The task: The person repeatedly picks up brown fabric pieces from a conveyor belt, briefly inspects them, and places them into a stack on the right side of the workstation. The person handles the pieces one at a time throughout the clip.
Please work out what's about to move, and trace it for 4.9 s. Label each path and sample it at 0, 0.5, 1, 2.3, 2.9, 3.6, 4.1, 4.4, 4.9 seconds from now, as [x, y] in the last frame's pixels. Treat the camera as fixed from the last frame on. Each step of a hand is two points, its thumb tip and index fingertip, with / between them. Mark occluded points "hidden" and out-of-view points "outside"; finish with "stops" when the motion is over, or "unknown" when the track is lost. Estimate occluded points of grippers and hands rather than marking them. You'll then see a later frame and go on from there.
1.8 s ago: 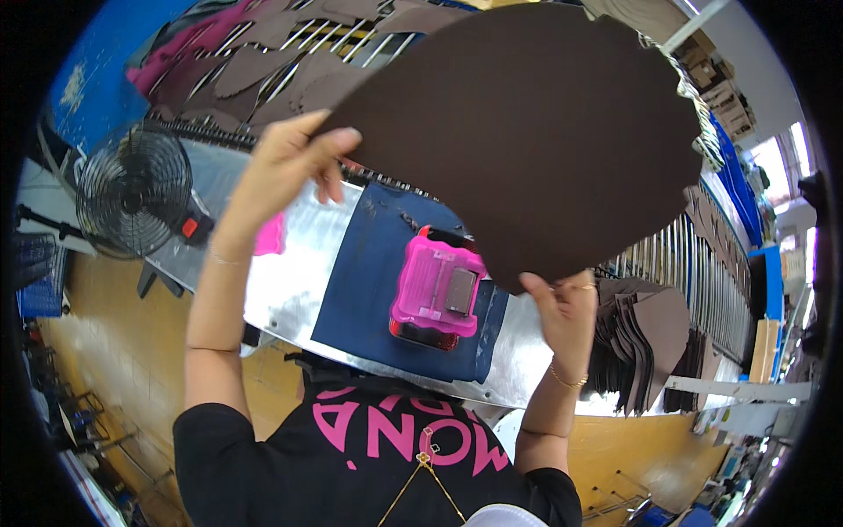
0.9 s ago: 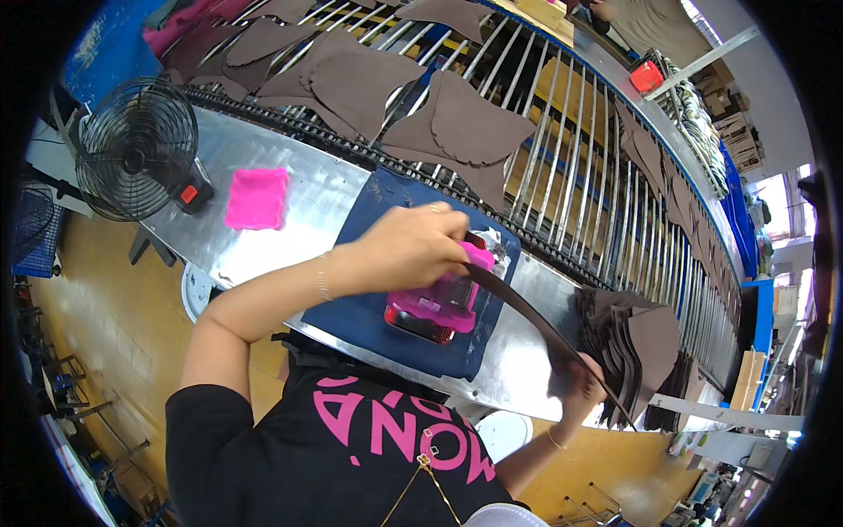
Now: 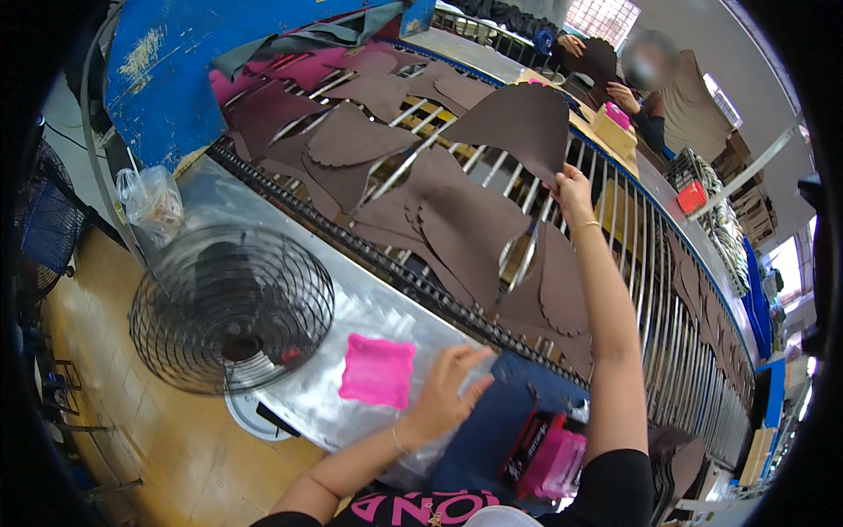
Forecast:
brown scalloped fabric piece: [516, 128] [476, 129] [525, 131] [525, 131] hidden hidden hidden hidden hidden
brown scalloped fabric piece: [685, 465] [685, 465] [685, 465] [676, 459] [704, 390] [605, 435] [669, 476] [686, 416] [563, 286]
brown scalloped fabric piece: hidden hidden hidden hidden [696, 478] [696, 478] [688, 467] [685, 463] [680, 456]
left hand: [488, 379]/[483, 347] [495, 388]/[492, 360] [460, 361]/[460, 341] [507, 366]/[515, 351] [613, 401]/[611, 385] [526, 435]/[522, 429] [602, 478]/[608, 464] [692, 395]/[677, 395] [529, 273]/[527, 266]
right hand: [552, 171]/[550, 161] [504, 156]/[504, 149] [568, 261]/[564, 244] [670, 495]/[675, 497] [679, 462]/[683, 445] [599, 464]/[602, 460] [669, 505]/[671, 501] [695, 487]/[698, 480] [663, 497]/[667, 504]

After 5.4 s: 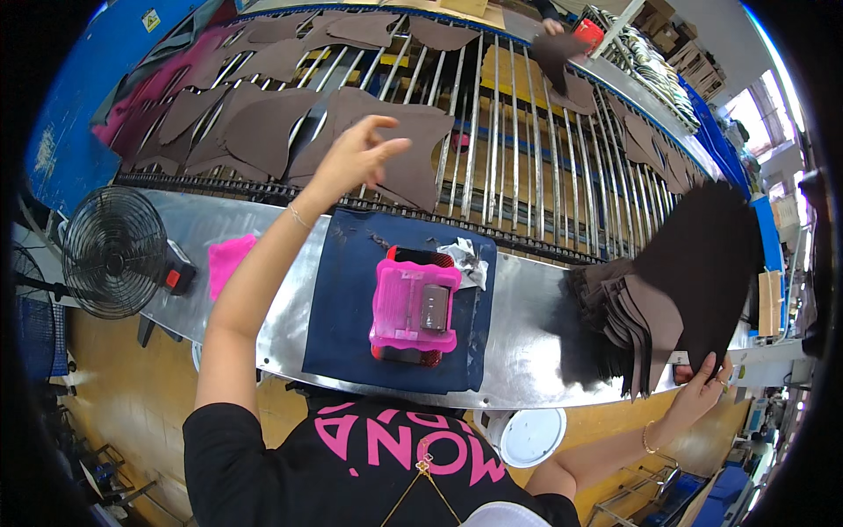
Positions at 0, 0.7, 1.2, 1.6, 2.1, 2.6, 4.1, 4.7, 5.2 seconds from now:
brown scalloped fabric piece: [705, 263] [425, 164] [546, 311] [606, 221] [511, 181] [474, 169] stops
brown scalloped fabric piece: hidden [653, 308] [653, 308] [653, 308] [653, 308] [676, 310] [655, 197] [390, 192] [536, 348]
left hand: [404, 150]/[388, 119] [239, 224]/[240, 220] [400, 291]/[403, 282] [463, 219]/[457, 196] [300, 216]/[297, 193] [313, 187]/[319, 168] [396, 235]/[391, 170] [240, 256]/[239, 257] [417, 304]/[421, 298]
right hand: [709, 352]/[719, 347] [449, 292]/[454, 283] [553, 338]/[556, 331] [638, 298]/[645, 285] [552, 215]/[560, 206] [657, 319]/[667, 323] [671, 306]/[685, 299] [451, 296]/[457, 294] [566, 367]/[569, 353]

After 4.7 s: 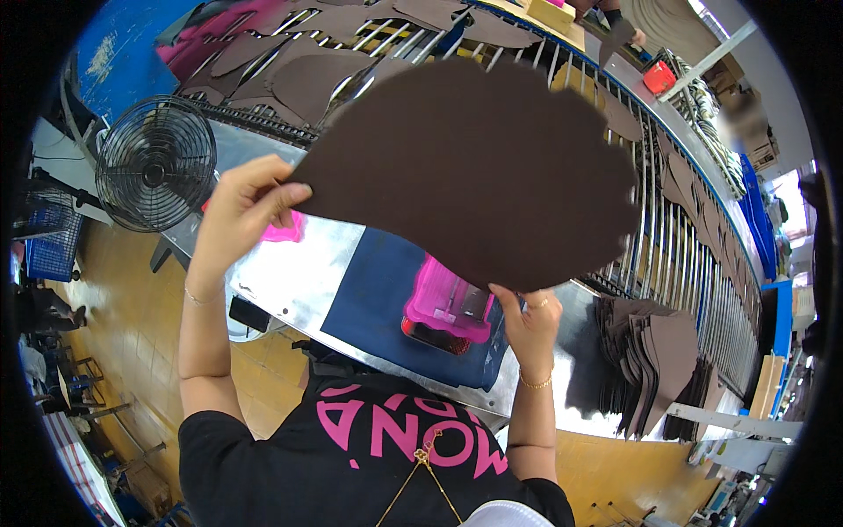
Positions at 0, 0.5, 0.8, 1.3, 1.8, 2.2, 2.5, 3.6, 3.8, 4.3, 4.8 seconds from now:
brown scalloped fabric piece: [474, 171] [567, 358] [661, 339] [560, 155] [510, 154] stops
brown scalloped fabric piece: [674, 349] [674, 349] [674, 349] [674, 349] [674, 349] [668, 346] [672, 351] [666, 344] [672, 353] [702, 261] [490, 145]
left hand: [303, 194]/[301, 194] [463, 289]/[469, 283] [573, 242]/[576, 244] [461, 74]/[457, 33] [386, 118]/[380, 80] [430, 133]/[433, 97] [431, 140]/[435, 101] [415, 156]/[424, 119] [420, 159]/[429, 123] [527, 219]/[537, 169] [299, 156]/[299, 155]
right hand: [495, 290]/[502, 289] [579, 388]/[584, 376] [656, 397]/[660, 394] [573, 197]/[585, 192] [609, 230]/[611, 232] [661, 394]/[661, 413] [661, 394]/[666, 412] [666, 382]/[672, 395] [664, 395]/[675, 402] [695, 368]/[700, 354] [490, 281]/[501, 266]

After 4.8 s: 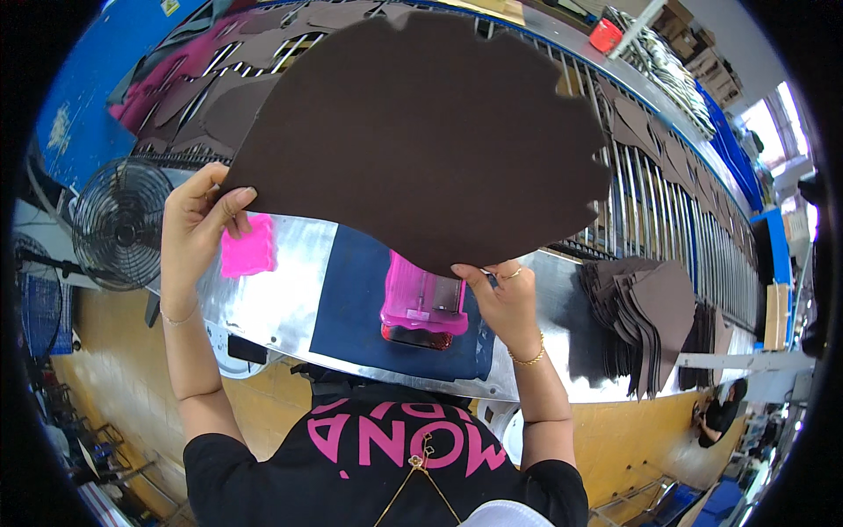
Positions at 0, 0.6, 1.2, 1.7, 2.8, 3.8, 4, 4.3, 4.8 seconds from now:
brown scalloped fabric piece: [428, 138] [504, 291] [636, 235] [478, 132] hidden [453, 134] stops
brown scalloped fabric piece: [665, 303] [665, 303] [662, 302] [660, 301] [433, 131] [638, 273] [609, 162] [423, 38] [340, 43]
left hand: [247, 191]/[247, 189] [380, 257]/[383, 249] [619, 165]/[602, 150] [445, 129]/[438, 119] [254, 162]/[255, 151] [489, 254]/[498, 230] [362, 169]/[352, 134] [329, 204]/[305, 175] [348, 218]/[324, 186]
right hand: [457, 272]/[464, 256] [537, 323]/[538, 316] [685, 327]/[678, 324] [669, 346]/[677, 361] [464, 263]/[476, 257] [657, 349]/[657, 336] [646, 256]/[647, 241] [474, 72]/[479, 68] [369, 52]/[371, 48]

